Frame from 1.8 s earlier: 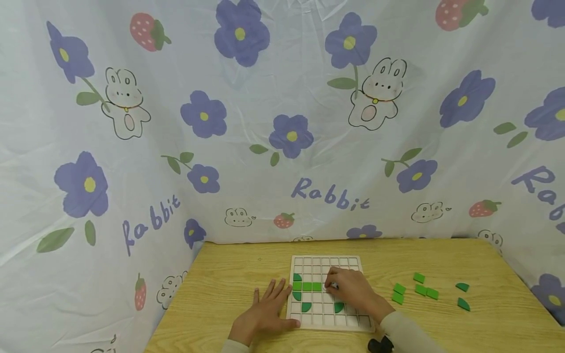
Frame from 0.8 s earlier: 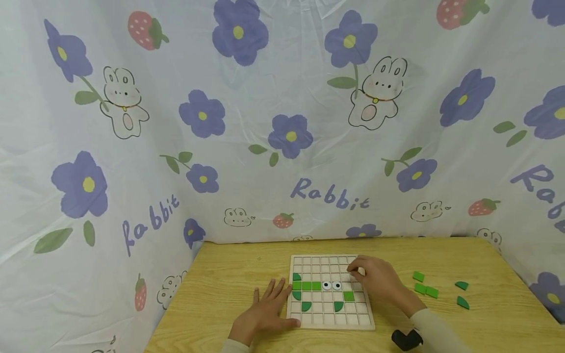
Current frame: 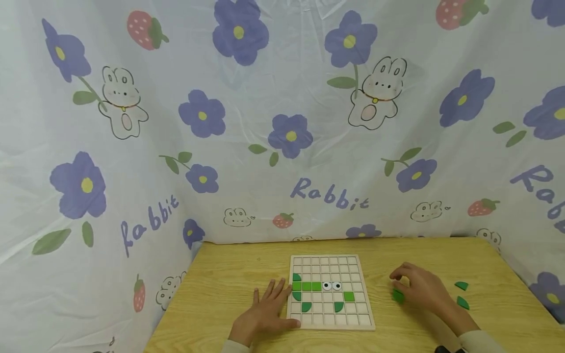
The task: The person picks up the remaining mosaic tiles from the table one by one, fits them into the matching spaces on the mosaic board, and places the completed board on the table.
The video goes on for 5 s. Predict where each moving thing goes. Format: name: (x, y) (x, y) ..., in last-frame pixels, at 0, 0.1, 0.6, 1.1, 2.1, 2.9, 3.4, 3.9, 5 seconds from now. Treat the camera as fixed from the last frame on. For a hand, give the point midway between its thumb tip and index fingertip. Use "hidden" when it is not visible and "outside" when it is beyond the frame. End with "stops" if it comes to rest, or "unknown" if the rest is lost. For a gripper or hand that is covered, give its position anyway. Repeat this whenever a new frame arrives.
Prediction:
light green square tile: (398, 296) (398, 296) (396, 296) (396, 296) (388, 297) (372, 287) (356, 284) (348, 286) (347, 286)
right hand: (379, 281) (381, 285) (385, 296) (384, 299) (377, 300) (362, 288) (346, 283) (338, 285) (339, 286)

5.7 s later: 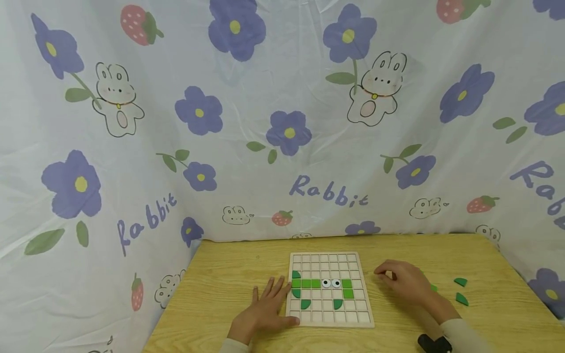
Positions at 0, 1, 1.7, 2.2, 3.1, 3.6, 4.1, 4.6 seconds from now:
dark green quarter-circle tile: (461, 281) (461, 281) (461, 284) (463, 284) (461, 280) (443, 272) (425, 269) (403, 268)
right hand: (366, 273) (445, 273) (445, 284) (448, 285) (443, 275) (428, 269) (412, 266) (392, 265)

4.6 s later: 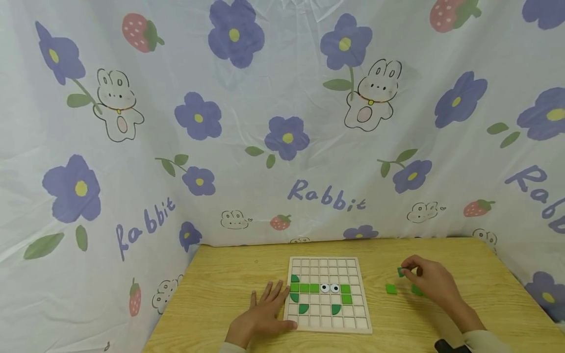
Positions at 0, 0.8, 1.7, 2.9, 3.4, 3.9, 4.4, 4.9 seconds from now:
dark green quarter-circle tile: (401, 272) (375, 275) (358, 284) (355, 289) stops
right hand: (390, 269) (365, 271) (349, 278) (345, 285) (351, 280) (377, 277) (414, 278) (441, 294)

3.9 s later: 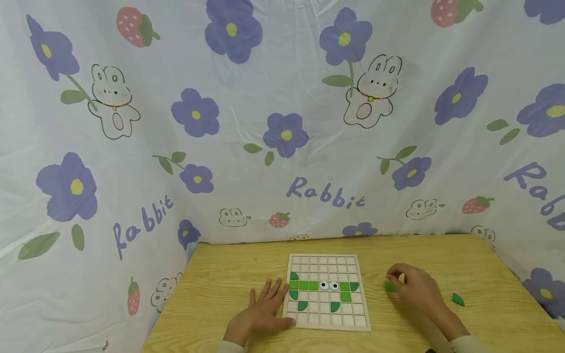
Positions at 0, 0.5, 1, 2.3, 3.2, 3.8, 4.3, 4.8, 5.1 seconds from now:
dark green quarter-circle tile: (457, 299) (457, 299) (457, 299) (462, 296) (450, 293) (430, 287) (408, 284) (383, 283) (373, 283)
right hand: (376, 275) (413, 275) (439, 291) (446, 299) (434, 289) (418, 282) (396, 279) (372, 277) (363, 278)

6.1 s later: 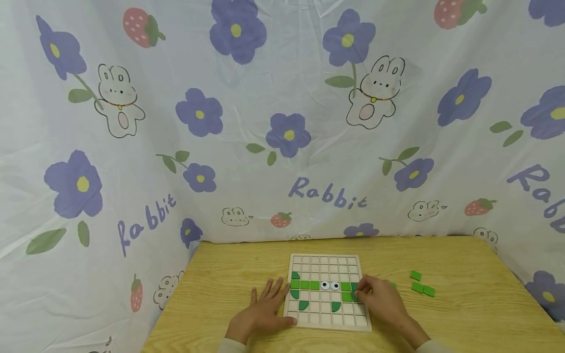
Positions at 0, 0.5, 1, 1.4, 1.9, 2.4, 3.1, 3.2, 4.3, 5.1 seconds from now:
light green square tile: (393, 285) (393, 285) (393, 285) (393, 285) (392, 286) (392, 287) (392, 292) (392, 292) (383, 289) (356, 286)
right hand: (347, 290) (348, 292) (348, 292) (348, 291) (362, 282) (374, 285) (378, 293) (379, 293) (370, 287) (346, 284)

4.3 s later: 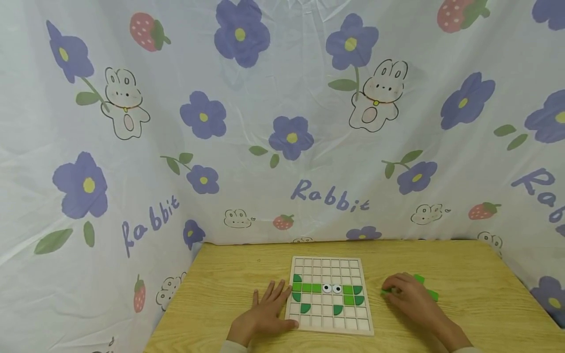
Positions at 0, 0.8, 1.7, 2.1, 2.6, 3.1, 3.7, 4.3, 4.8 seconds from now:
light green square tile: (386, 292) (359, 289) (328, 290) (319, 292) (309, 295) stops
right hand: (373, 290) (348, 287) (319, 288) (308, 291) (297, 295) (295, 298) (298, 297) (300, 297) (308, 294)

